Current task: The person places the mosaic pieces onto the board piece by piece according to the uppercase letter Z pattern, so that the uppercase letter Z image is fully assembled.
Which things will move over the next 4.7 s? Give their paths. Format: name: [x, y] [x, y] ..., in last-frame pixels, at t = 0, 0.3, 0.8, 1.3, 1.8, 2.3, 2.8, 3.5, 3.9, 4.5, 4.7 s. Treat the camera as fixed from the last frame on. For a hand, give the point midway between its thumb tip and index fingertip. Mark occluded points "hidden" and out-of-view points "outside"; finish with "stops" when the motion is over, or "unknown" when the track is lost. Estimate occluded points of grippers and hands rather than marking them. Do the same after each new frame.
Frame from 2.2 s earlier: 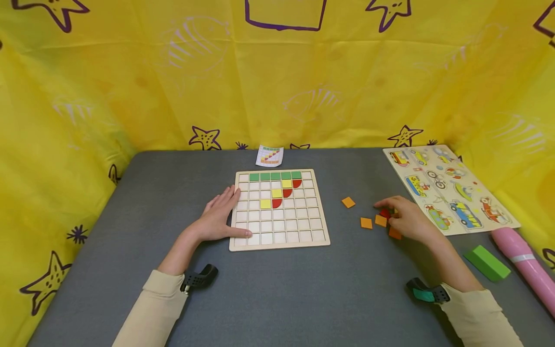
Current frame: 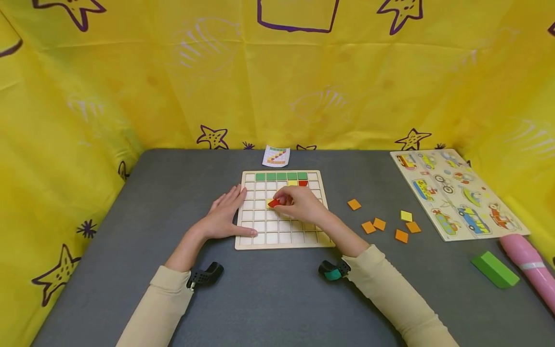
red quarter-circle mosaic tile: [274, 202] [269, 208] [270, 214] stops
yellow square mosaic tile: [406, 216] [406, 216] [406, 216] [406, 216] [406, 216] [406, 216] [406, 216] [383, 208] [364, 203] [300, 207] [284, 210]
right hand: [271, 207] [266, 211] [266, 215] [273, 209] [332, 206] [391, 211] [392, 211] [383, 210] [364, 206] [300, 211] [283, 215]

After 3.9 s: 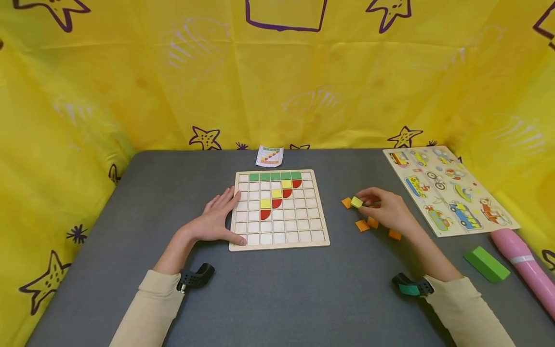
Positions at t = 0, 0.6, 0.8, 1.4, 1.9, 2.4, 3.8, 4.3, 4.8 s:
yellow square mosaic tile: [356, 201] [293, 207] [277, 211] [253, 214] stops
orange square mosaic tile: [346, 202] [346, 202] [346, 202] [346, 202] [346, 202] [346, 202] [335, 203] [302, 211] [270, 223]
right hand: [357, 204] [293, 211] [277, 215] [254, 218] [252, 219] [292, 208] [334, 204] [301, 213] [269, 228]

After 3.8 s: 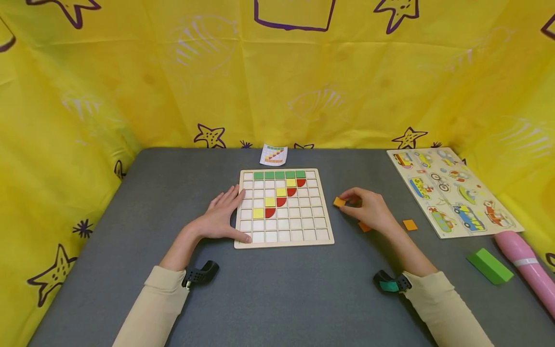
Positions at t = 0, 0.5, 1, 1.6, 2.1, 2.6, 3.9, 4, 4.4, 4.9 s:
orange square mosaic tile: [339, 202] [306, 210] [274, 221] [257, 224] stops
orange square mosaic tile: [364, 227] [364, 227] [364, 227] [364, 227] [364, 227] [364, 227] [360, 224] [359, 224] [347, 221] [317, 220]
right hand: [339, 204] [305, 212] [273, 226] [256, 229] [261, 227] [299, 223] [358, 225] [358, 225] [345, 223] [316, 222]

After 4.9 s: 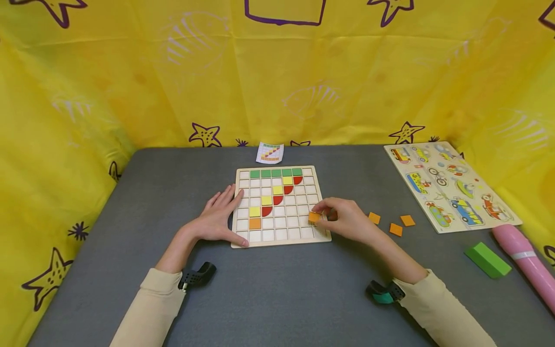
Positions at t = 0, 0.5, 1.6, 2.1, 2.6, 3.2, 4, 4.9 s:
orange square mosaic tile: [314, 218] [288, 222] [267, 222] stops
orange square mosaic tile: [374, 218] [374, 218] [374, 218] [374, 218] [374, 218] [368, 217] [343, 215] [286, 221]
right hand: [312, 220] [286, 225] [277, 224] [314, 221] [352, 219] [361, 216] [340, 215] [283, 225]

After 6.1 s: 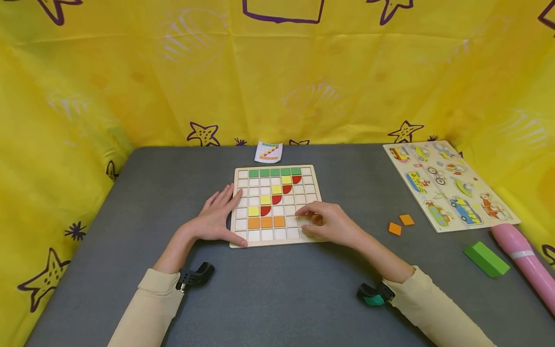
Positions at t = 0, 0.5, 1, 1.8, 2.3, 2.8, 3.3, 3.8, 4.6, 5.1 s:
orange square mosaic tile: [395, 228] [395, 228] [395, 228] [372, 227] [361, 224] [328, 220] [302, 221] [291, 220] stops
right hand: [297, 224] [332, 225] [372, 226] [368, 228] [358, 225] [327, 221] [301, 225] [291, 225] [309, 223] [346, 222]

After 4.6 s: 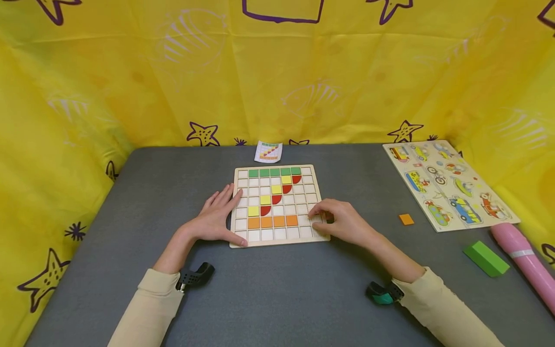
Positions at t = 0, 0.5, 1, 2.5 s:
orange square mosaic tile: [406, 219] [406, 219] [406, 219] [341, 217]
right hand: [309, 223] [346, 222] [390, 217] [339, 219]

